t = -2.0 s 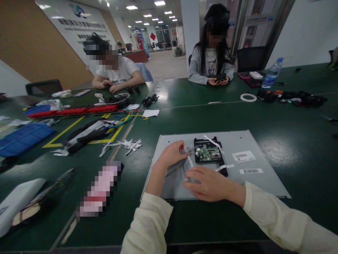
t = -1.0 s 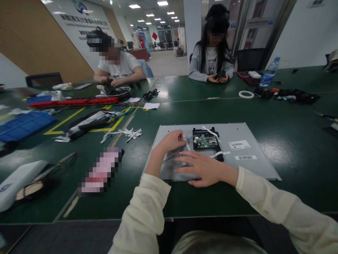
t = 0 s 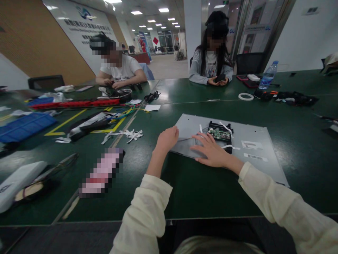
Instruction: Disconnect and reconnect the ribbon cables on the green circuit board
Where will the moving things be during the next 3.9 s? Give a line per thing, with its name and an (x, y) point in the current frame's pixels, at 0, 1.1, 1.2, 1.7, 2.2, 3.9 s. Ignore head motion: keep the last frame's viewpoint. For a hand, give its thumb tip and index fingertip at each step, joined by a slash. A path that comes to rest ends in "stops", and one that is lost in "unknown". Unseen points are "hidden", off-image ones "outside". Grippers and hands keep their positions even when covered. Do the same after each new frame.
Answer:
grey metal display panel: (227, 145) (267, 141) (271, 140) (273, 141) (280, 136) (281, 135)
green circuit board in black bracket with cables: (220, 133) (220, 133) (220, 133) (220, 133) (220, 133) (293, 126)
left hand: (179, 131)/(177, 134) (184, 138)/(186, 136) stops
right hand: (198, 160)/(192, 150) (229, 130)/(230, 126) (233, 129)/(235, 124) (238, 131)/(236, 124) (245, 129)/(247, 123) (282, 122)/(288, 119)

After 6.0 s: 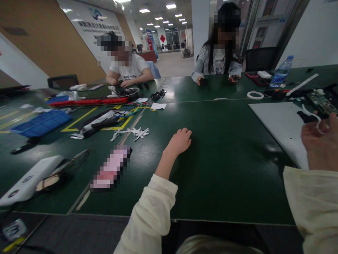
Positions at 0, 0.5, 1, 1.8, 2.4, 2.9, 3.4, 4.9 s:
green circuit board in black bracket with cables: hidden (246, 117) (216, 137) (217, 140) (216, 141) (216, 141) (215, 141) (217, 146)
white tape strip: hidden (223, 115) (194, 140) (195, 134) (207, 135) (186, 148) (185, 147) (189, 149)
white tape strip: hidden (256, 109) (223, 125) (216, 132) (216, 132) (216, 132) (213, 130) (217, 122)
white tape strip: hidden (256, 132) (231, 150) (227, 155) stops
left hand: (190, 140)/(191, 136) (190, 131)/(190, 129) (197, 132)/(196, 132) (195, 127)/(194, 128) (201, 127)/(203, 127) (200, 130)/(203, 127) (200, 131)/(203, 130) (205, 139)/(208, 139)

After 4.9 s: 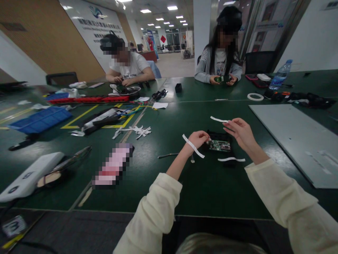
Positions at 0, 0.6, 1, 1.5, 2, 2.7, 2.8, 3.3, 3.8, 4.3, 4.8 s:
green circuit board in black bracket with cables: (219, 145) (223, 139) (221, 139) (223, 137) (222, 139) (220, 144) stops
white tape strip: (220, 120) (194, 136) (191, 137) (195, 136) (199, 139) (196, 138) (197, 138) (198, 139) (198, 140) (202, 144) (195, 137)
white tape strip: (231, 159) (231, 159) (231, 159) (231, 159) (231, 159) (231, 159) (231, 159) (230, 156) (226, 130) (218, 133) (206, 129)
left hand: (207, 137)/(210, 138) (208, 131)/(209, 138) (210, 131)/(209, 140) (210, 131)/(209, 140) (213, 133)/(214, 138) (211, 133)/(212, 134) (210, 134)/(212, 135) (212, 136)/(213, 137) (212, 129)/(216, 137) (221, 134)/(227, 130) (207, 127)/(214, 132)
right hand: (230, 122)/(232, 124) (207, 136)/(208, 137) (202, 140)/(204, 143) (205, 141)/(207, 145) (202, 143)/(206, 151) (233, 146)/(233, 147) (235, 152)/(234, 153) (236, 161)/(237, 160) (231, 135)/(229, 137) (220, 140)/(217, 140) (223, 137)/(221, 130)

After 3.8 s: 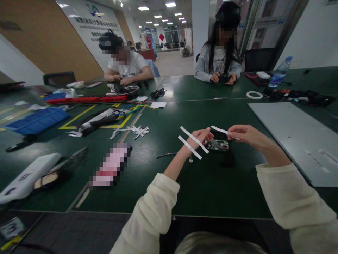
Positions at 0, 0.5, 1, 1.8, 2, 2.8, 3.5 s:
white tape strip: (190, 147) (192, 152) (189, 146) (183, 141) stops
white tape strip: (194, 140) (198, 145) (191, 137) (186, 133) stops
white tape strip: (222, 131) (213, 133) (202, 129) (188, 125) stops
left hand: (209, 128)/(214, 137) (218, 134)/(225, 130) (205, 127)/(212, 132) (199, 128)/(198, 128) (202, 130)/(199, 128) stops
right hand: (229, 135)/(227, 136) (218, 140)/(215, 139) (221, 137)/(219, 129) (219, 152)/(218, 124) (218, 151)/(218, 124) (217, 152)/(215, 126) (276, 128)/(283, 129)

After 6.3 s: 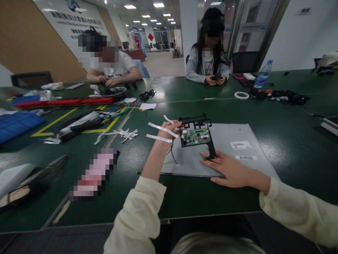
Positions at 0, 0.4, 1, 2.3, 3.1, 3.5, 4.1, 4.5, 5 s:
grey metal display panel: (211, 150) (203, 149) stops
green circuit board in black bracket with cables: (195, 135) (193, 137) (200, 141) (200, 141) (205, 139) stops
white tape strip: (159, 138) (160, 139) (173, 143) (171, 143) (173, 144) (173, 144) (169, 142) (164, 142) (163, 143)
white tape strip: (163, 129) (164, 131) (175, 135) (174, 135) (176, 136) (176, 136) (172, 136) (169, 135) (169, 136)
white tape strip: (168, 119) (168, 123) (176, 125) (179, 128) (181, 128) (180, 128) (178, 128) stops
left hand: (182, 124)/(179, 123) (181, 127)/(179, 125) (185, 129)/(186, 130) (188, 133)/(190, 133) (190, 134)/(191, 133) (189, 134)/(188, 135) (185, 139)/(184, 138) (181, 138)/(182, 137) (181, 142)/(182, 141)
right hand: (213, 182)/(202, 162) (217, 194)/(199, 181) (219, 176)/(207, 170) (223, 151)/(219, 130) (210, 149)/(208, 126) stops

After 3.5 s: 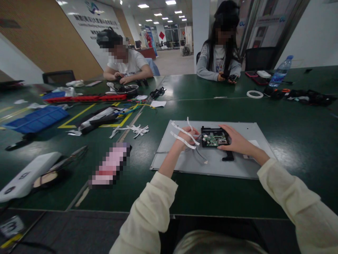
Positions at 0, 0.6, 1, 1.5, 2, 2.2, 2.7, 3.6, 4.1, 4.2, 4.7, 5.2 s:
white tape strip: (183, 140) (178, 139) (174, 138) (173, 139) (174, 139) (175, 139) (175, 139) (173, 138) (176, 140) (177, 140) (174, 138) (182, 144)
white tape strip: (185, 133) (182, 133) (179, 131) (179, 133) (179, 131) (180, 132) (181, 132) (179, 133) (180, 134) (181, 134) (179, 130) (191, 140)
white tape strip: (190, 125) (188, 125) (186, 124) (188, 126) (186, 124) (187, 124) (189, 126) (187, 128) (187, 130) (187, 129) (191, 124) (209, 134)
left hand: (199, 132)/(197, 133) (194, 136)/(194, 136) (191, 135)/(191, 135) (191, 139)/(192, 139) (189, 135)/(192, 136) (192, 133)/(194, 134) (194, 135)/(195, 139) (194, 135)/(194, 140) (192, 136)/(188, 144) (191, 135)/(189, 142) (196, 125)/(197, 134) (210, 143)/(205, 153)
right hand: (220, 148)/(219, 126) (220, 147)/(219, 125) (219, 147)/(219, 125) (219, 147)/(219, 125) (221, 146)/(221, 124) (224, 137)/(223, 122) (222, 140)/(221, 124) (219, 140)/(219, 125) (216, 143)/(218, 124) (216, 143)/(219, 123) (216, 142)/(218, 123) (219, 138)/(218, 124)

